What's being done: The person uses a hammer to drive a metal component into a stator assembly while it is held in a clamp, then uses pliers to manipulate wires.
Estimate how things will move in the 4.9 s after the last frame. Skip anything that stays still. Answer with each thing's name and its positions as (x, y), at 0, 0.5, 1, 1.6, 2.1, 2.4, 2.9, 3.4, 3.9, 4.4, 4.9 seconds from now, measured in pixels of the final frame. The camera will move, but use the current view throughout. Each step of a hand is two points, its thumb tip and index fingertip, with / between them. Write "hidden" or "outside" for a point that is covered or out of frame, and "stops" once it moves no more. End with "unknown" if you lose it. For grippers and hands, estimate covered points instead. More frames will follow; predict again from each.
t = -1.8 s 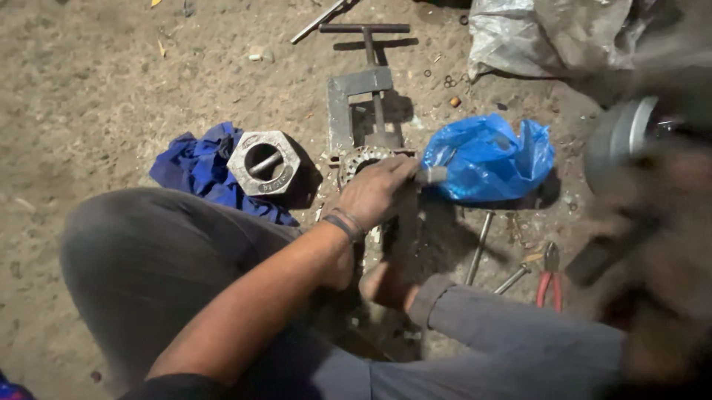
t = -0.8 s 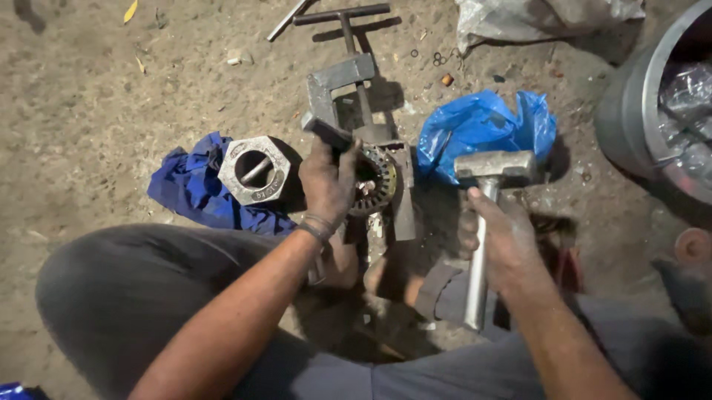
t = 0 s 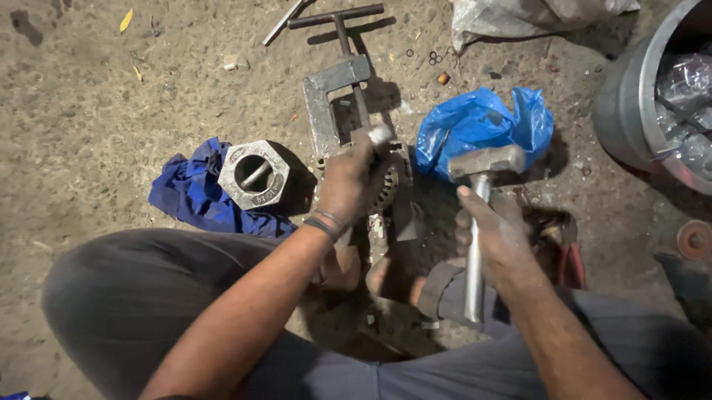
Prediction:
steel hammer: (482, 191) (578, 171) (494, 178) (479, 180) (613, 111) (508, 185) (579, 193) (541, 187) (574, 197) (540, 191) (535, 174)
thick steel chisel: (376, 140) (392, 154) (403, 174) (369, 144) (391, 153) (379, 153) (461, 249) (466, 242) (471, 234) hidden hidden
thin metal punch: hidden hidden hidden hidden hidden hidden hidden hidden (472, 181) (378, 152) (400, 166)
left hand: (384, 162)/(377, 143) (390, 172)/(386, 150) (383, 171)/(392, 162) (385, 153)/(374, 140) (376, 165)/(385, 139) (373, 161)/(379, 138) (468, 234)/(467, 233) (444, 180)/(440, 174) (468, 211)/(463, 192) (392, 168)/(387, 158) (392, 185)/(394, 167)
right hand: (461, 191)/(467, 196) (485, 188)/(484, 204) (471, 187)/(475, 200) (460, 188)/(464, 202) (489, 154)/(485, 166) (480, 192)/(481, 205) (562, 181)/(555, 190) (534, 180)/(529, 192) (561, 183)/(552, 195) (528, 182)/(526, 196) (497, 196)/(497, 207)

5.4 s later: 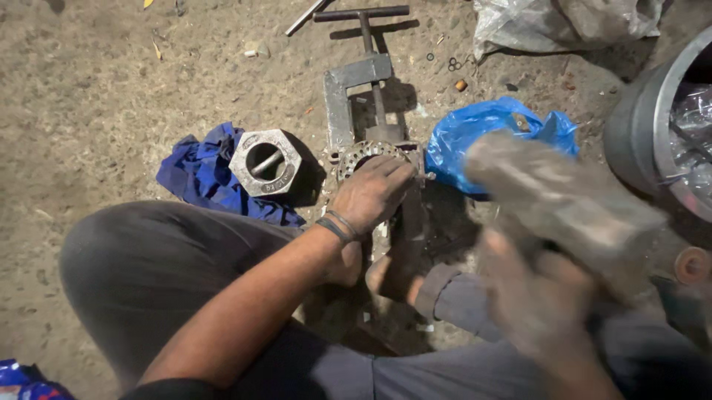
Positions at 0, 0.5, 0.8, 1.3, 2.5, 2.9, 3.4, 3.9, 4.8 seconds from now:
steel hammer: (551, 222) (463, 199) (529, 228) (464, 192) (453, 194) (449, 193) (450, 200) (523, 189) (494, 189)
thin metal punch: (418, 177) (417, 176) (416, 175) hidden hidden hidden hidden (387, 164) (407, 186)
left hand: (403, 189)/(411, 170) (406, 188)/(410, 172) (405, 187)/(408, 174) (402, 188)/(407, 174) (407, 189)/(409, 173) (404, 189)/(410, 168) (396, 191)/(408, 170) (395, 176)/(400, 160) (361, 174)/(342, 144)
right hand: (485, 233)/(483, 241) (458, 219)/(463, 228) (482, 227)/(485, 236) (453, 213)/(457, 228) (441, 210)/(448, 222) (438, 206)/(449, 221) (434, 214)/(440, 201) (506, 197)/(505, 216) (478, 194)/(480, 209)

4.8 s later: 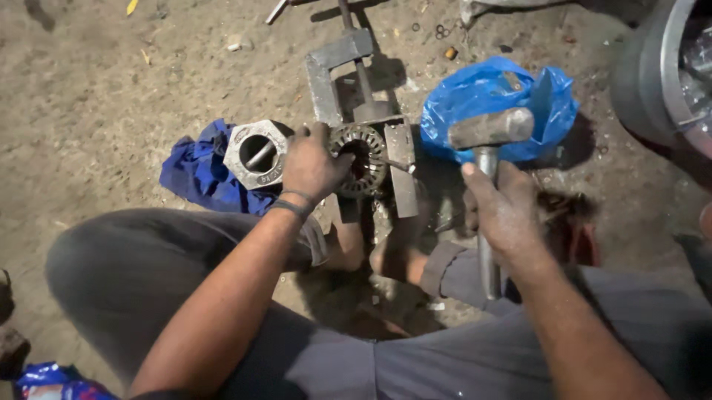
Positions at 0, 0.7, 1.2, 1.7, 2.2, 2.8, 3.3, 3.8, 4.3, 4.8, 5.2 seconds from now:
steel hammer: (487, 161) (491, 163) (425, 173) (463, 169) (454, 198) (434, 197) (442, 193) (442, 193) (442, 193) hidden hidden
round slotted stator with copper windings: (354, 159) (361, 167) (363, 165) (357, 164) (360, 160) (354, 161) (356, 164) (366, 169) (350, 161) (363, 137) (391, 144)
thin metal punch: (395, 166) (395, 166) (395, 166) (395, 166) (395, 166) (395, 166) (395, 166) (395, 166) (375, 138) (349, 104) hidden
red-handled pliers: (583, 239) (583, 239) (583, 239) (583, 239) (583, 239) (583, 239) (583, 239) (583, 239) (527, 230) (462, 219) (417, 214)
left hand: (350, 158)/(328, 128) (358, 155)/(333, 138) (365, 139)/(334, 135) (362, 145)/(331, 130) (372, 146)/(351, 126) (362, 155)/(341, 126) (363, 150)/(348, 127) (358, 170)/(355, 132) (344, 166)/(333, 137) (360, 161)/(366, 113) (379, 170)/(379, 121)
right hand: (466, 168)/(471, 183) (469, 171)/(473, 181) (433, 197)/(444, 173) (453, 196)/(472, 191) (447, 221)/(454, 223) (428, 204)/(441, 191) (509, 179)/(523, 161) (467, 189)/(471, 167) (488, 217)/(491, 182) (484, 287)/(470, 238) (434, 300)/(400, 247)

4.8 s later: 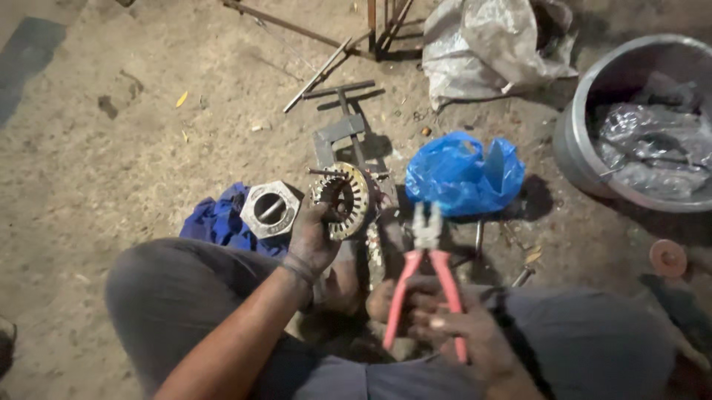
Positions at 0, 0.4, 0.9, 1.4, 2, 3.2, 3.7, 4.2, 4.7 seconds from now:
steel hammer: hidden hidden hidden (417, 243) (419, 229) (485, 236) (407, 261) (402, 273) (409, 275)
round slotted stator with copper windings: (339, 201) (364, 206) (387, 204) (367, 186) (360, 173) (167, 119) (167, 119) (167, 119) (177, 97)
red-handled pliers: (426, 267) (383, 257) (384, 240) (332, 200) (304, 185) (293, 157) (319, 196) (287, 205) (284, 244)
left hand: (334, 214)/(339, 177) (350, 221)/(349, 183) (357, 219)/(359, 222) (335, 205)/(333, 194) (309, 190)/(306, 166) (288, 172)/(277, 161) (317, 211)/(321, 199) (281, 218)/(285, 215) (204, 131)/(203, 125)
right hand: (441, 314)/(428, 275) (392, 314)/(364, 274) (376, 301)/(373, 286) (382, 273)/(396, 273) (409, 247)/(411, 251) (440, 254)/(452, 259) (403, 268)/(417, 270) (415, 230)/(410, 239) (430, 250)/(428, 251)

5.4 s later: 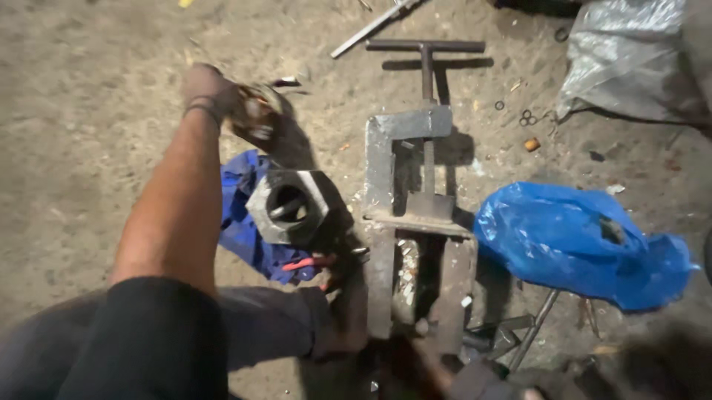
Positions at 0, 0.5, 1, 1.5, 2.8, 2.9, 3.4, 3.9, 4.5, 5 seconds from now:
steel hammer: (495, 378) outside outside outside outside stops
round slotted stator with copper windings: (254, 113) (313, 151) (288, 96) (473, 282) (441, 327) (437, 323) (428, 319) (426, 335) (437, 325) (482, 371)
thin metal punch: hidden hidden hidden hidden hidden hidden hidden hidden (449, 345) (555, 383)
left hand: (245, 87)/(232, 84) (310, 125)/(305, 123) (296, 101)/(289, 99) (410, 236)/(419, 230) (417, 298)/(419, 262) (418, 297)/(423, 260) (402, 297)/(414, 258) (415, 321)/(440, 286) (449, 303)/(476, 281) (539, 397)/(562, 377)
right hand: (547, 367)/(543, 363) (552, 386)/(551, 378) outside/(555, 385) (543, 365)/(510, 353) (444, 328)/(476, 298) (444, 325)/(476, 297) (456, 337)/(476, 320) (443, 343)/(446, 343) (436, 350)/(449, 355) (570, 395)/(586, 377)

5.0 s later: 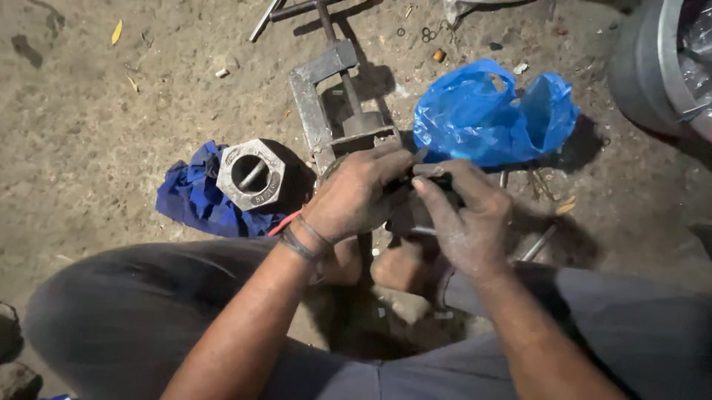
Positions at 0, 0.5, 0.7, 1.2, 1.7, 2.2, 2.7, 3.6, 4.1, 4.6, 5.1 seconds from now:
steel hammer: (428, 231) (430, 221) (432, 217) (472, 202) (520, 154) (531, 152) (476, 177) (552, 192) (575, 200) (550, 216) (542, 211)
thin metal punch: (414, 176) (361, 144) (355, 143) (370, 145) (385, 147) (395, 149) (403, 156) (415, 169) (376, 125) (400, 172) (390, 144)
left hand: (411, 192)/(415, 169) (373, 156)/(366, 143) (374, 157)/(367, 150) (380, 179)/(389, 159) (389, 161)/(390, 146) (391, 167)/(396, 148) (402, 182)/(406, 164) (399, 186)/(407, 163) (387, 151)/(390, 136) (385, 176)/(398, 162) (396, 165)/(394, 153)
right hand: (424, 178)/(431, 162) (425, 222)/(431, 224) (420, 214)/(424, 223) (462, 185)/(458, 184) (485, 212)/(491, 202) (487, 210)/(494, 205) (470, 232)/(488, 227) (502, 242)/(513, 228) (510, 237)/(521, 243) (498, 234)/(499, 243) (491, 233)/(494, 247)

